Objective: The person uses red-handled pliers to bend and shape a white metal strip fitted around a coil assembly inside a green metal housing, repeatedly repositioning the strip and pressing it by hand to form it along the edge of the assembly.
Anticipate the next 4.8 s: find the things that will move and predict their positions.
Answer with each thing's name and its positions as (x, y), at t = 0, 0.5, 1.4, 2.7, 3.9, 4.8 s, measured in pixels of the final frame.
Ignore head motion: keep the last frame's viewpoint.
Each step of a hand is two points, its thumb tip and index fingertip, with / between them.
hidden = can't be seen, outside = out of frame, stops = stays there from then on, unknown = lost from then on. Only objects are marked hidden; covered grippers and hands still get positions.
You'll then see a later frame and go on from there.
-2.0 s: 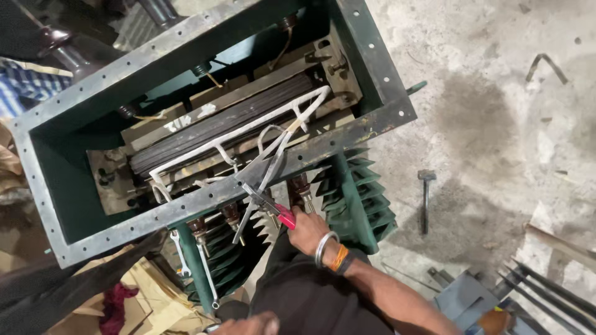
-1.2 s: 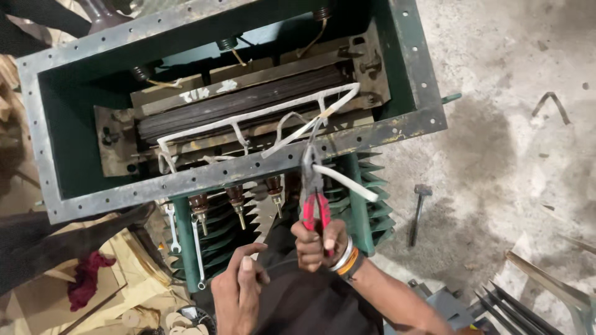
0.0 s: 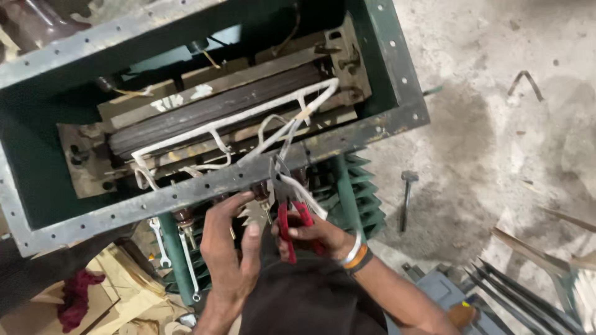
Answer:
red-handled pliers: (287, 201) (274, 197) (285, 191) (307, 195) (302, 191) (286, 190)
white metal strip: (302, 115) (295, 116) (290, 110) (290, 104) (295, 103) (298, 103)
left hand: (258, 221)/(248, 196) (264, 210)/(264, 198) (231, 204)/(242, 211) (238, 208)/(239, 218) (258, 213)/(253, 221) (217, 226)/(210, 212)
right hand: (294, 234)/(281, 234) (271, 225)/(276, 229) (286, 221)/(284, 207) (307, 224)/(309, 213) (310, 216)/(313, 209) (287, 220)/(294, 210)

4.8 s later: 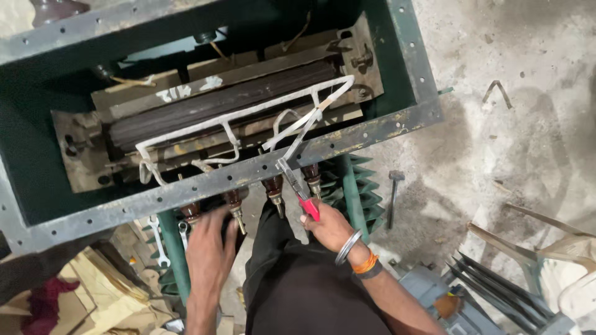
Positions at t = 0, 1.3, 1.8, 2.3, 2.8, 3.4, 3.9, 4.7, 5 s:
red-handled pliers: (299, 190) (301, 206) (283, 217) (267, 213) (261, 210) (275, 195) (287, 191) (299, 190) (299, 189)
white metal strip: (322, 106) (328, 113) (327, 120) (326, 121) (325, 114) stops
left hand: (234, 225)/(226, 212) (321, 127)/(321, 134) (320, 131)/(320, 140) (318, 134)/(319, 142) (308, 134)/(313, 134) (313, 132)/(315, 137) (320, 127)/(322, 133) (321, 128)/(324, 127) (320, 127)/(324, 126)
right hand: (301, 219)/(306, 209) (304, 233)/(307, 226) (273, 253)/(281, 243) (248, 244)/(257, 232) (243, 239)/(241, 227) (265, 223)/(273, 220) (279, 222)/(279, 208) (293, 217)/(290, 207) (295, 215)/(291, 209)

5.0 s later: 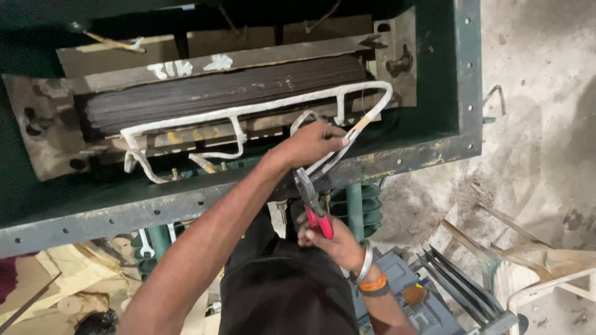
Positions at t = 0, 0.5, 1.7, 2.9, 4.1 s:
red-handled pliers: (314, 204) (310, 203) (338, 197) (338, 199) (318, 214)
white metal strip: (360, 125) (361, 128) (373, 123) (368, 128) (361, 120)
left hand: (352, 144)/(352, 140) (279, 206)/(270, 192) (368, 211)/(368, 208) (372, 204)/(371, 197) (309, 161)/(304, 166)
right hand: (308, 234)/(302, 225) (307, 230)/(312, 230) (355, 239)/(346, 231) (367, 227)/(357, 215) (316, 244)/(323, 234)

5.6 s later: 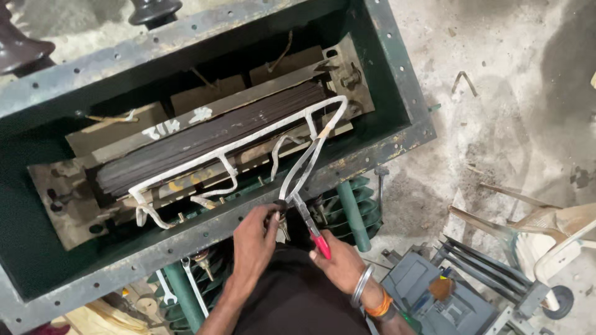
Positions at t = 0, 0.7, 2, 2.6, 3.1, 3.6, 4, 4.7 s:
red-handled pliers: (311, 226) (333, 229) (356, 230) (344, 225) stops
white metal strip: (324, 134) (325, 134) (317, 137) (310, 138) (314, 137) (316, 136) (301, 125) (294, 148)
left hand: (278, 216)/(277, 206) (290, 202)/(290, 202) (277, 201)/(273, 197) (269, 202)/(263, 198) (285, 201)/(272, 184) (285, 192)/(280, 168) (259, 173)/(259, 147) (306, 190)/(273, 163)
right hand: (312, 255)/(317, 238) (330, 255)/(337, 240) (351, 240)/(364, 228) (340, 234)/(357, 221) (371, 215)/(373, 208) (316, 146)/(311, 131) (297, 135)/(303, 118) (295, 154)/(293, 147)

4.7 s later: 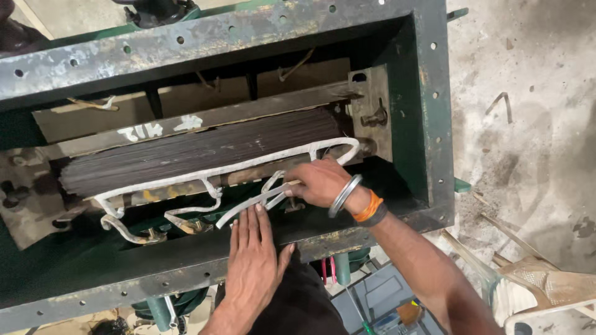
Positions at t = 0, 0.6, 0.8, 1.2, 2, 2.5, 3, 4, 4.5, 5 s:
white metal strip: (287, 187) (307, 180) (325, 173) (324, 178) (279, 198) (292, 207) (293, 206) (310, 195) (305, 201) (303, 204)
left hand: (289, 242)/(258, 205) (300, 197)/(289, 162) (309, 182)/(302, 167) (328, 179)/(313, 174) (267, 202)/(265, 199) (263, 218)/(264, 217) (267, 215)/(265, 224) (290, 212)/(281, 226) (288, 213)/(272, 233) (298, 212)/(280, 228)
right hand: (288, 193)/(288, 180) (325, 174)/(326, 161) (337, 174)/(335, 159) (330, 177)/(333, 171) (285, 202)/(287, 188) (302, 206)/(311, 196) (303, 204)/(310, 194) (313, 193)/(321, 188) (310, 200)/(330, 204) (308, 200)/(329, 196)

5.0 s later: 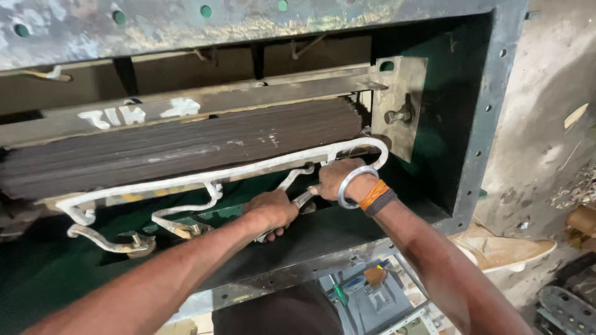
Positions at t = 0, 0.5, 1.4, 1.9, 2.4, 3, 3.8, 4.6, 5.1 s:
red-handled pliers: hidden hidden hidden hidden (330, 268) (330, 268) hidden (318, 232) (318, 248)
white metal strip: (306, 196) (305, 199) (303, 201) (318, 189) (323, 182) (316, 178) (310, 156) (304, 165) (336, 131)
left hand: (301, 206)/(282, 223) (284, 216)/(275, 238) (291, 210)/(284, 230) (282, 216)/(274, 226) (279, 210)/(271, 225) (289, 200)/(288, 209) (268, 144)/(256, 163) (265, 163)/(276, 148) (327, 72)/(327, 67)
right hand: (312, 193)/(332, 188) (314, 193)/(323, 190) (306, 198)/(326, 186) (326, 168)/(325, 162) (426, 273)/(423, 262) (387, 241)/(390, 228) (399, 232)/(399, 223) (324, 249)/(338, 236) (325, 278)/(332, 253)

